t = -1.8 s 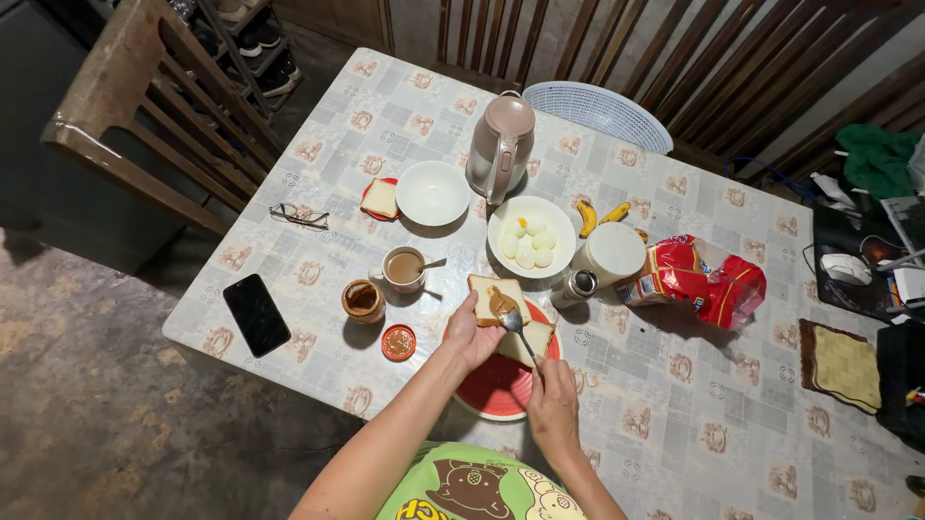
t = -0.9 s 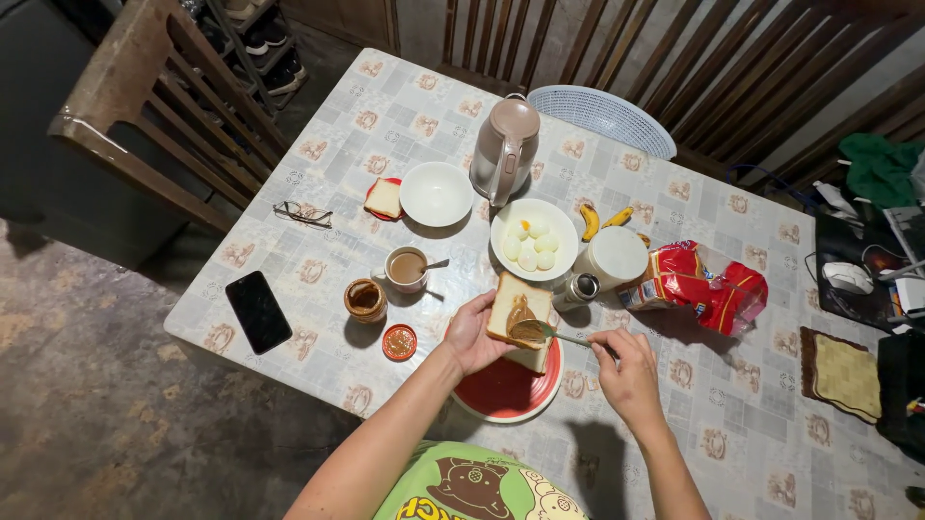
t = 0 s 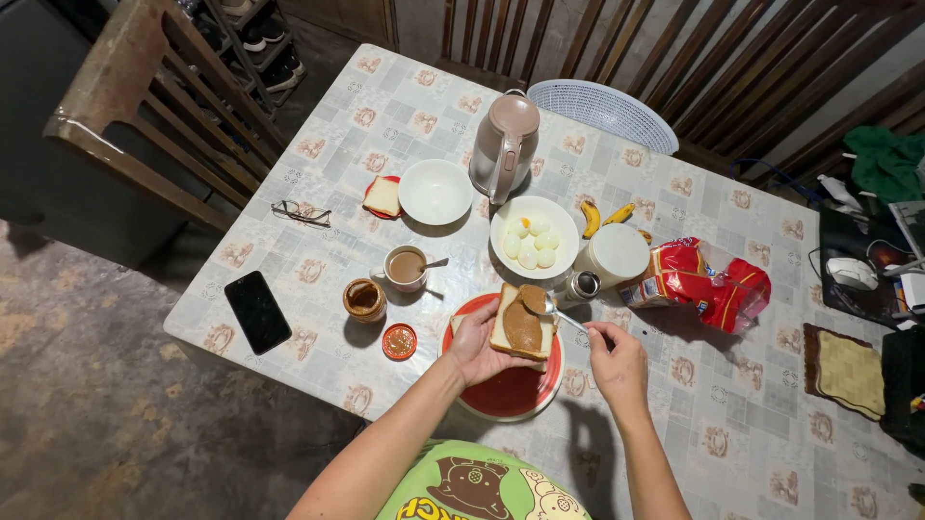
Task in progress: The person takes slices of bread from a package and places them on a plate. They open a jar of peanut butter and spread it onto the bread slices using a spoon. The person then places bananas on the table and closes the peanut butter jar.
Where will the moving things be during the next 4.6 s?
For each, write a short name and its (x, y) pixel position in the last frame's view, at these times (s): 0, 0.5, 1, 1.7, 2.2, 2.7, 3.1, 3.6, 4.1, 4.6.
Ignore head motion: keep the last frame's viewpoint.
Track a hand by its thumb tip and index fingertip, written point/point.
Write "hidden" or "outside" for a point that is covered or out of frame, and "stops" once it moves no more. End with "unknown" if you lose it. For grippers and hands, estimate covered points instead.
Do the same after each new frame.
metal spoon for spreading: (559, 315) (564, 323) (567, 339) (571, 329) (571, 304) (580, 323) (585, 310) (537, 326) (537, 328) (530, 350)
bread slice with peanut butter: (523, 322) (522, 321) (515, 317) (514, 312) (517, 322) (517, 322) (521, 323) (514, 308) stops
left hand: (497, 300)/(535, 304) (494, 298)/(529, 294) (487, 298)/(525, 297) (484, 296)/(520, 292) (485, 301)/(524, 300) (480, 299)/(520, 299) (490, 301)/(528, 303) (488, 297)/(511, 277) (493, 299)/(519, 286) (471, 288)/(514, 278)
right hand: (592, 330)/(589, 325) (597, 344)/(595, 338) (606, 353)/(599, 344) (611, 348)/(605, 338) (611, 315)/(604, 306) (620, 337)/(614, 328) (626, 328)/(623, 317) (557, 354)/(549, 339) (542, 354)/(540, 330) (557, 387)/(550, 360)

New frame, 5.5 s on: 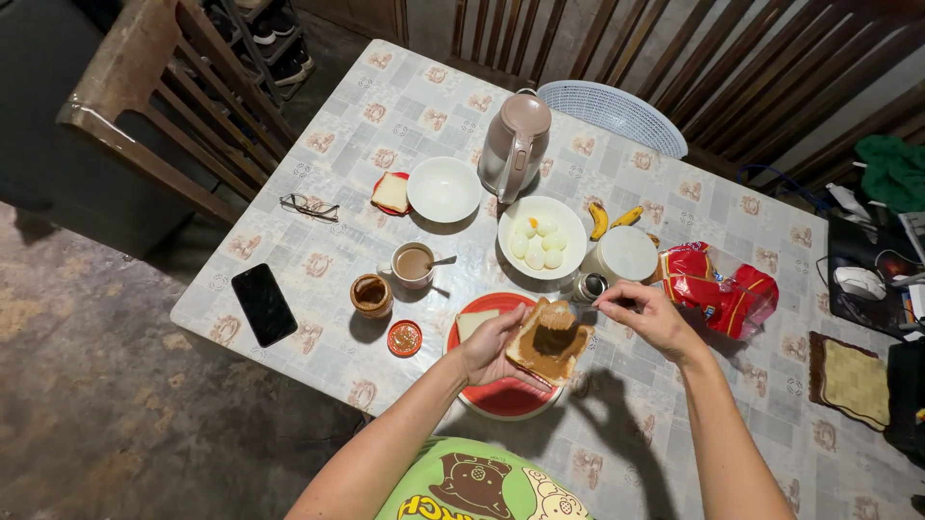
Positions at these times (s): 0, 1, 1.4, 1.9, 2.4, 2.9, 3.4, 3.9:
metal spoon for spreading: (581, 312) (600, 296) (581, 301) (563, 327) (600, 312) (594, 310) (597, 318) (561, 329)
bread slice with peanut butter: (549, 342) (546, 353) (543, 325) (536, 314) (537, 312) (538, 317) (539, 312) (535, 306)
left hand: (519, 306)/(555, 316) (513, 300)/(550, 316) (502, 290)/(544, 292) (492, 282)/(537, 278) (492, 282)/(537, 277) (499, 285)/(542, 281) (494, 282)/(540, 277) (490, 281)/(534, 272)
right hand: (603, 310)/(599, 309) (620, 298)/(618, 293) (615, 318)/(613, 307) (607, 345)/(596, 330) (624, 333)/(624, 327) (626, 331)/(623, 323) (623, 336)/(621, 329) (586, 353)/(583, 343)

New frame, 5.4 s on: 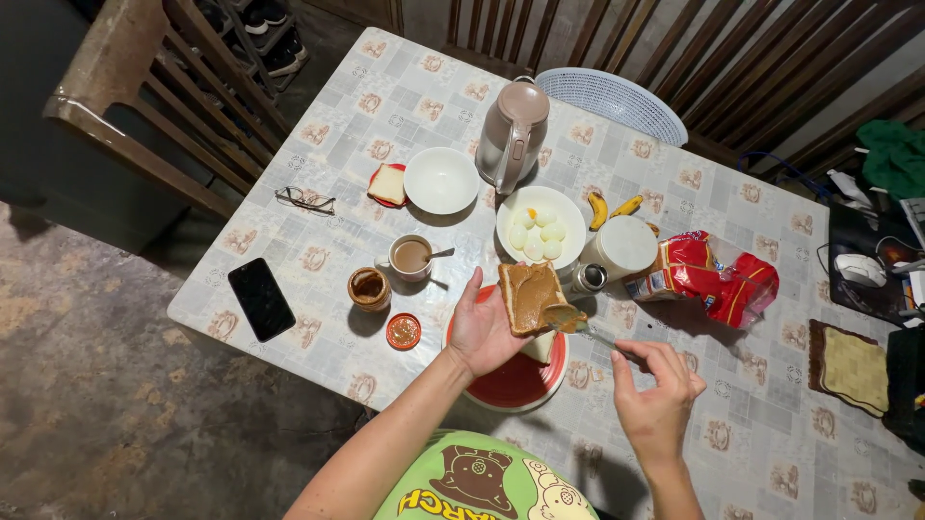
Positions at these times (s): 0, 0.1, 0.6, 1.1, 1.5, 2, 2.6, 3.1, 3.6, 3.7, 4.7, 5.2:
metal spoon for spreading: (590, 332) (583, 340) (588, 333) (614, 340) (599, 319) (598, 323) (604, 303) (592, 321) (600, 299) (599, 299) (551, 335) (533, 328)
bread slice with peanut butter: (532, 296) (534, 296) (536, 298) (536, 300) (546, 309) (542, 306) (531, 299) (517, 291) (491, 289) (490, 292) (443, 347) (456, 312)
left hand: (476, 268)/(530, 264) (474, 267)/(531, 264) (474, 269)/(530, 265) (475, 270)/(532, 266) (482, 270)/(543, 271) (473, 267)/(535, 266) (467, 266)/(523, 262) (451, 263)/(506, 255) (432, 262)/(484, 253) (433, 263)/(485, 257) (399, 320)/(441, 319) (467, 334)/(446, 283)
right hand: (615, 358)/(621, 348) (608, 362)/(612, 353) (611, 357)/(615, 344) (650, 357)/(649, 347) (621, 332)/(615, 324) (617, 336)/(613, 328) (626, 325)/(619, 312) (631, 340)/(614, 322) (628, 321)/(626, 303) (626, 320)/(624, 303) (556, 355)/(564, 343) (533, 340)/(536, 324)

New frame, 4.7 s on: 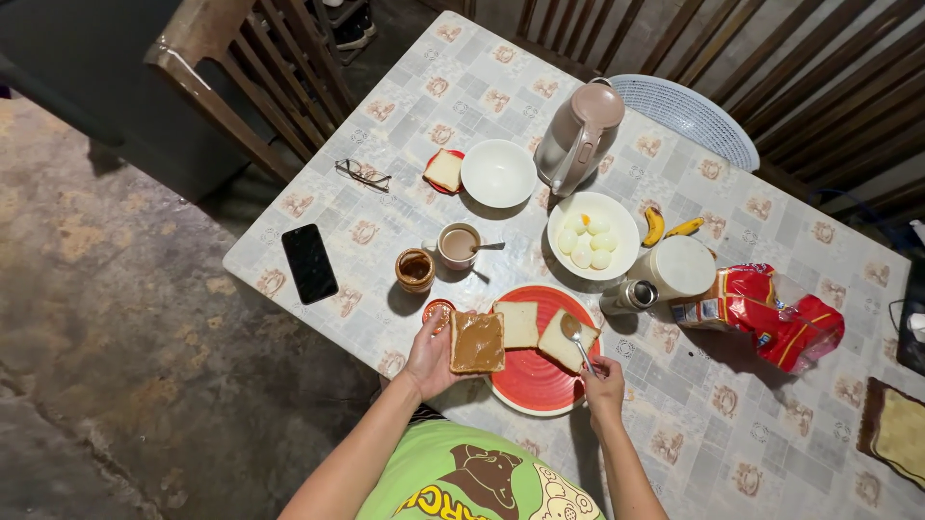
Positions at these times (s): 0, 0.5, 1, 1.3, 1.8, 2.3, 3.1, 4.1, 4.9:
bread slice with peanut butter: (477, 342) (498, 310) (524, 306) (531, 305) (538, 307) (542, 309) (545, 315) (543, 315) (479, 294)
left hand: (438, 308)/(478, 314) (508, 333)/(491, 280) (530, 346)/(512, 271) (530, 349)/(519, 269) (544, 346)/(527, 272) (548, 349)/(531, 273) (544, 353)/(537, 280) (544, 351)/(535, 283) (439, 274)/(471, 266)
right hand: (583, 369)/(594, 358) (570, 350)/(576, 335) (516, 362)/(528, 340) (524, 362)/(534, 341) (538, 369)/(530, 344) (532, 367)/(534, 353) (531, 364)/(545, 353) (538, 369)/(523, 347) (509, 347)/(508, 338)

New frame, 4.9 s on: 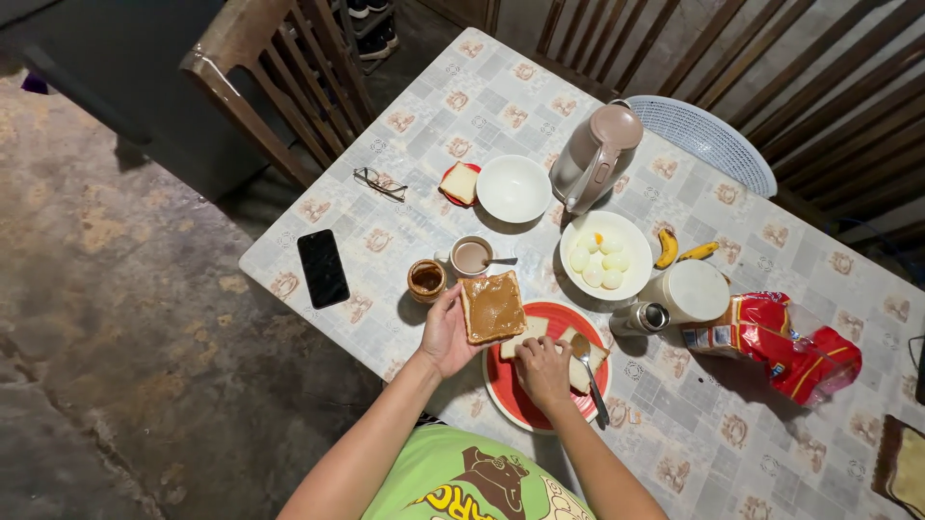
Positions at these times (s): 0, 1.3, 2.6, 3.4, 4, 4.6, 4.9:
metal spoon for spreading: (591, 380) (591, 380) (594, 373) (590, 372) (613, 374) (640, 396) (628, 360)
bread slice with peanut butter: (493, 306) (536, 342) (523, 341) hidden hidden hidden hidden
plain white bread slice: (523, 337) (598, 335) (528, 337) (540, 327) stops
left hand: (455, 284)/(486, 277) (501, 302)/(542, 319) (529, 337)/(525, 322) (528, 324)/(517, 291) (530, 370)/(536, 357) (574, 368)/(574, 362) (556, 361)/(556, 348)
right hand: (519, 360)/(519, 351) (624, 348)/(623, 332) (591, 404)/(589, 394) (599, 394)/(612, 392) (615, 395)/(614, 398) (639, 423)/(638, 424) (629, 386)/(628, 388)

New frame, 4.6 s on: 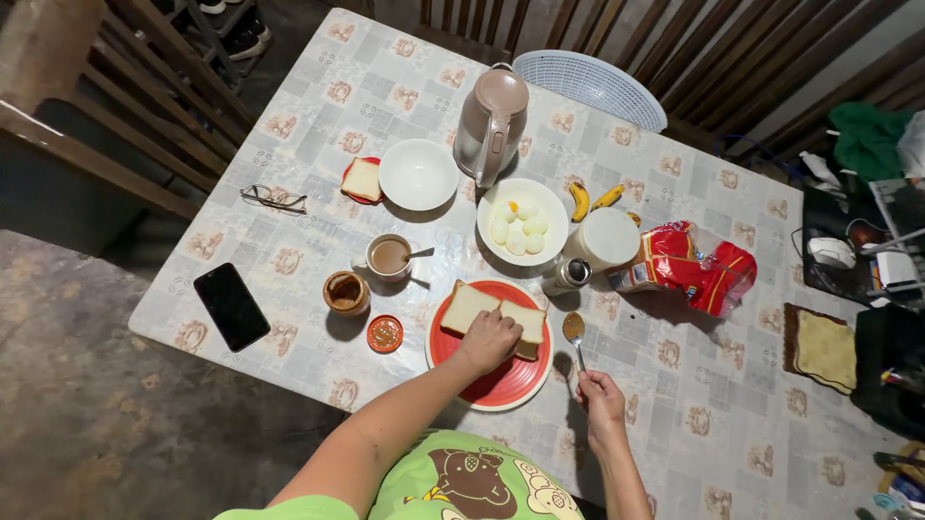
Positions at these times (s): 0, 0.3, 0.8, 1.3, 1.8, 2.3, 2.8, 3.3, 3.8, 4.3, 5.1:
metal spoon for spreading: (578, 350) (561, 319) (527, 316) (548, 310) (540, 337) (524, 339) (410, 270) (360, 284) (251, 290) (248, 287) (299, 299)
plain white bread slice: (522, 324) (504, 331) (475, 379) stops
open peanut butter jar: (345, 293) (345, 293) (345, 293) (345, 293) (345, 293) (345, 293) (345, 293) (317, 294) (301, 284) stops
left hand: (513, 341)/(512, 336) (492, 342)/(490, 328) (451, 395)/(461, 385) (422, 362)/(419, 347) (464, 325)/(467, 315) (446, 319)/(452, 306) (337, 333)/(309, 297) (316, 313)/(301, 269) (298, 307)/(282, 252) (299, 302)/(281, 248) (304, 300)/(282, 250)
right hand: (582, 375)/(581, 376) (566, 344)/(566, 345) (536, 339)/(535, 340) (555, 340)/(554, 333) (541, 370)/(541, 363) (529, 371)/(529, 362) (436, 286)/(438, 282) (406, 304)/(406, 293) (268, 314)/(261, 291) (266, 316)/(256, 294) (315, 309)/(319, 303)

